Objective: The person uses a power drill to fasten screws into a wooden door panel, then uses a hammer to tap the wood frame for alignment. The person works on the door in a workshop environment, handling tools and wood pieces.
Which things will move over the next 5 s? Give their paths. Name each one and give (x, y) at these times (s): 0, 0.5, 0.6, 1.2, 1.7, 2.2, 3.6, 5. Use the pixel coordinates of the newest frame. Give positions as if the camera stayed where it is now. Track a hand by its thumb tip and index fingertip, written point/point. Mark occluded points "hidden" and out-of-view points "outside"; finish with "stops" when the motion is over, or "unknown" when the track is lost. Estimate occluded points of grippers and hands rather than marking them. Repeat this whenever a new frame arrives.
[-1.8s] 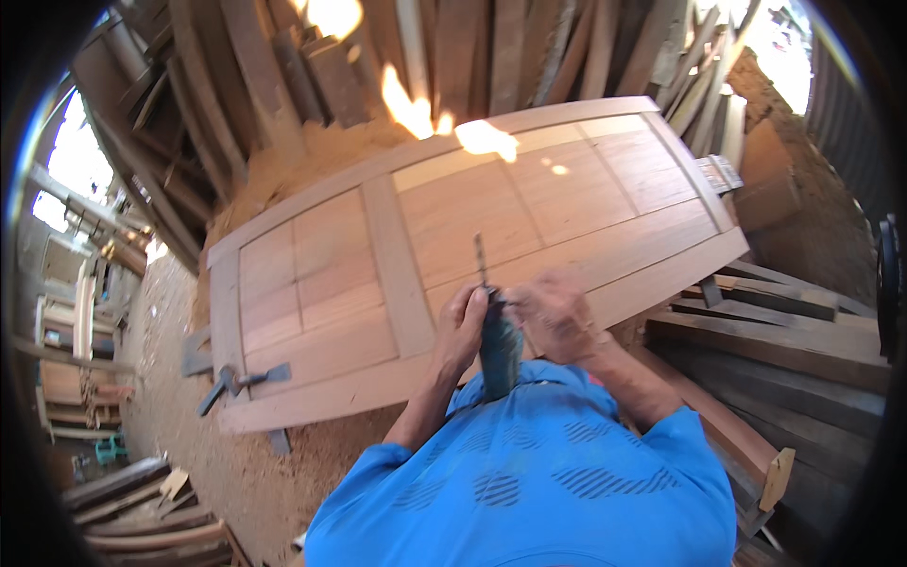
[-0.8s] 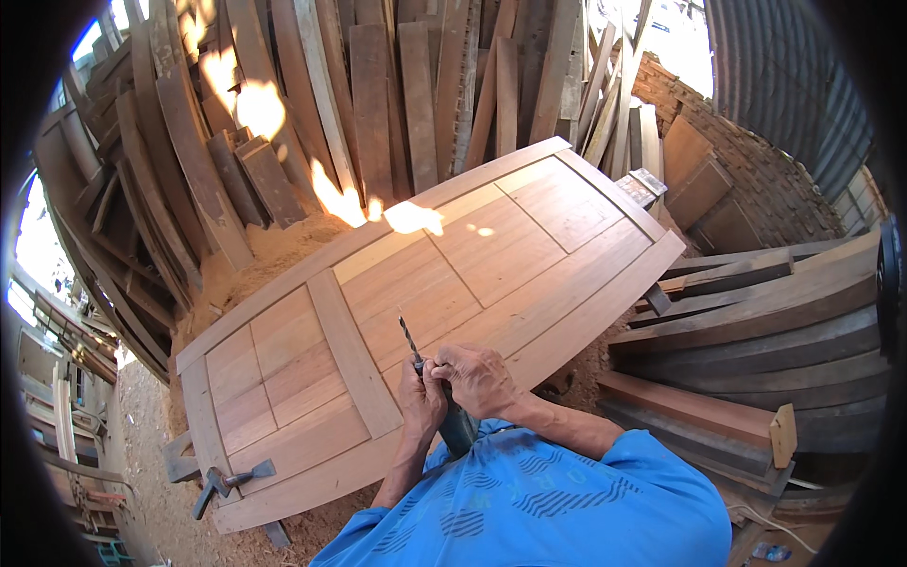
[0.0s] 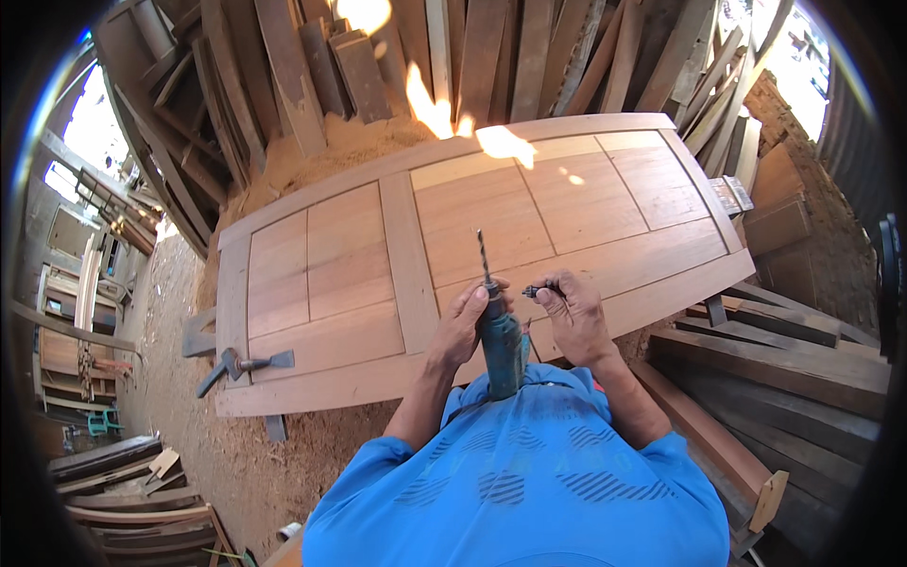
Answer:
teal power drill with bit: (500, 343) (499, 348) (501, 349) (505, 352) (508, 363) (511, 368) (505, 351) (504, 344)
small metal chuck key: (537, 289) (521, 304) (522, 303) (517, 309) (521, 306) (529, 315) (523, 309) (551, 282)
left hand: (484, 289)/(504, 283) (479, 292)/(500, 286) (481, 291)/(505, 288) (493, 301)/(509, 296) (514, 301)/(510, 304) (523, 305)/(514, 308) (490, 293)/(516, 297) (491, 289)/(515, 292)
right hand: (541, 295)/(538, 286) (525, 313)/(527, 301) (523, 312)/(526, 302) (523, 317)/(523, 304) (523, 305)/(532, 309) (530, 295)/(535, 308) (529, 317)/(529, 307) (556, 278)/(552, 282)

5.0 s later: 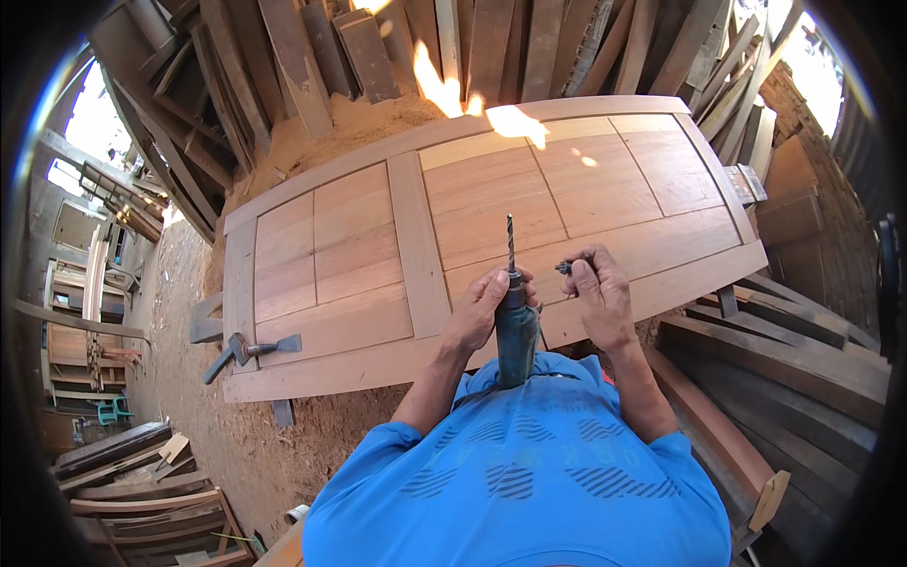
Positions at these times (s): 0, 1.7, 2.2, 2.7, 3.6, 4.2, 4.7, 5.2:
small metal chuck key: (567, 268) (531, 286) (533, 289) (528, 277) (536, 287) (533, 292) (530, 278) (525, 287)
left hand: (504, 273)/(528, 276) (526, 275)/(521, 281) (525, 278)/(522, 285) (517, 270)/(520, 272) (501, 277)/(524, 273) (510, 279)/(526, 277) stops
right hand: (572, 264)/(567, 267) (533, 288)/(537, 285) (535, 291)/(535, 288) (529, 282)/(529, 278) (537, 296)/(539, 281) (542, 301)/(541, 287) (524, 293)/(529, 281) (525, 289)/(533, 290)

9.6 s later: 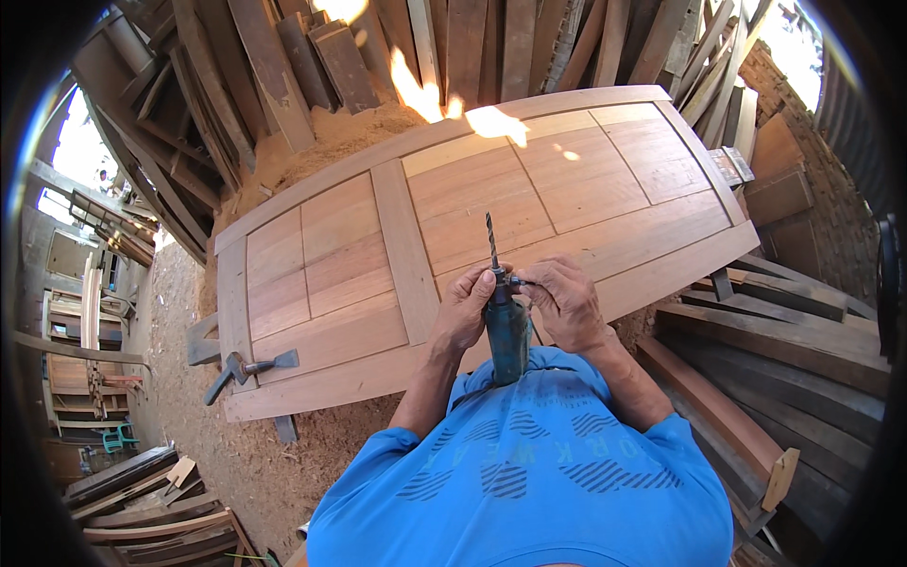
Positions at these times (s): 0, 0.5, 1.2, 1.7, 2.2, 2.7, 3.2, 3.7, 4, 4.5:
small metal chuck key: (519, 282) (512, 279) (516, 280) (518, 279) (518, 285) (529, 278) (527, 283) (530, 280) stops
left hand: (489, 272)/(510, 268) (504, 271)/(506, 273) (502, 273)/(504, 278) (501, 272)/(503, 278) (504, 270)/(504, 278) (492, 274)/(503, 269) (491, 272)/(513, 271) (518, 272)/(518, 275) (533, 271)/(524, 271) (527, 270)/(518, 273)
right hand: (525, 291)/(524, 277) (518, 289)/(516, 282) (518, 291)/(512, 273) (518, 282)/(530, 282) (519, 276)/(526, 280) (533, 288)/(533, 275) (531, 290)/(531, 277) (528, 286)/(533, 283) (539, 269)/(544, 280) (533, 267)/(538, 278)

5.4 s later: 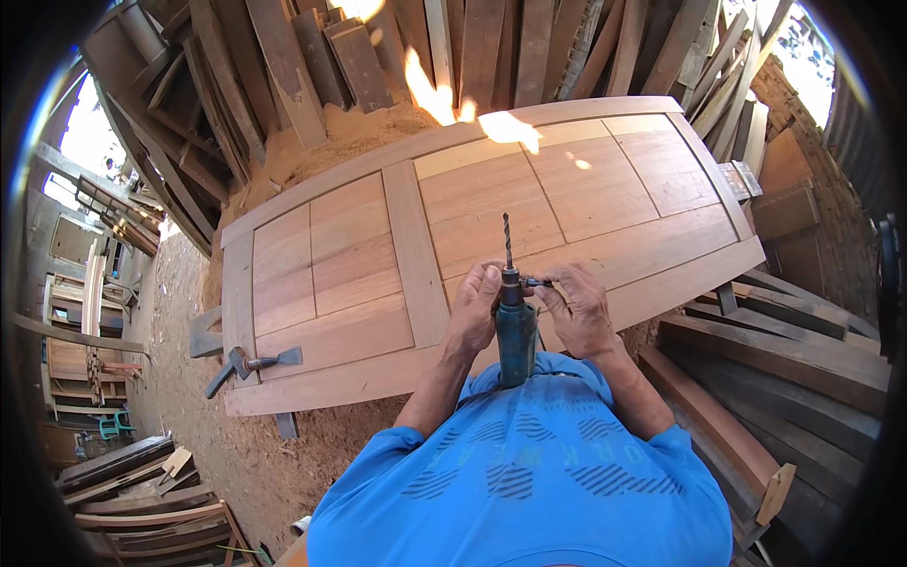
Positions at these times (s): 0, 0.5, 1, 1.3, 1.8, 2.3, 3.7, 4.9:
left hand: (495, 270)/(515, 269) (512, 277)/(525, 274) (515, 277)/(514, 282) (515, 280)/(515, 284) (516, 280)/(517, 282) (507, 273)/(511, 269) stops
right hand: (540, 292)/(541, 279) (541, 296)/(539, 284) (524, 293)/(529, 287) (528, 293)/(532, 288) (536, 273)/(537, 286) (551, 285)/(551, 276) (526, 289)/(528, 281) (546, 293)/(547, 280)

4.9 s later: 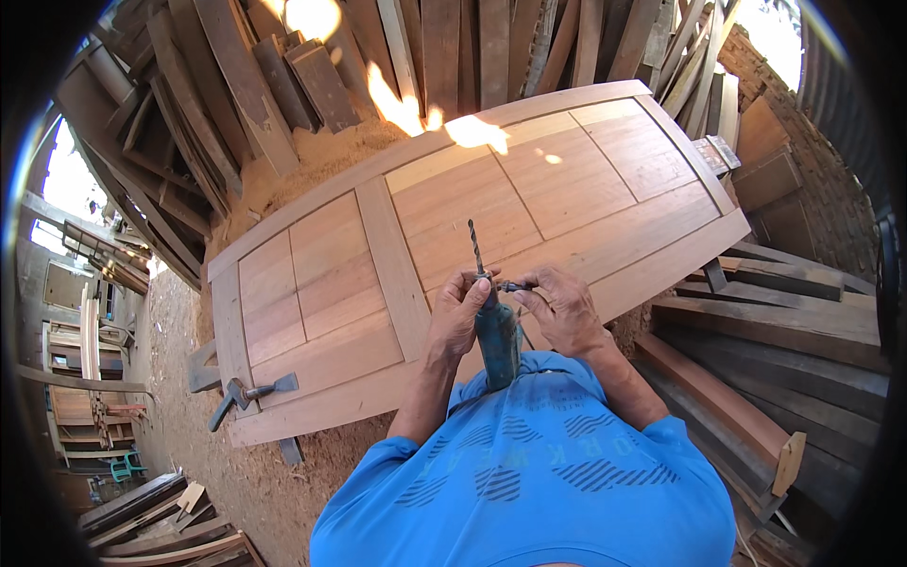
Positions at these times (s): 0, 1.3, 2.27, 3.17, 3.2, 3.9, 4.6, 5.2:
left hand: (481, 278)/(491, 271) (504, 284)/(499, 287) (469, 274)/(487, 272) (475, 277)/(494, 277) (475, 277)/(493, 277) (498, 279)/(497, 283) (494, 285)/(494, 287) (495, 286)/(494, 288)
right hand: (522, 296)/(521, 283) (517, 291)/(518, 289) (511, 300)/(511, 286) (512, 298)/(510, 286) (512, 298)/(510, 286) (510, 293)/(508, 286) (507, 293)/(504, 291) (507, 298)/(507, 294)

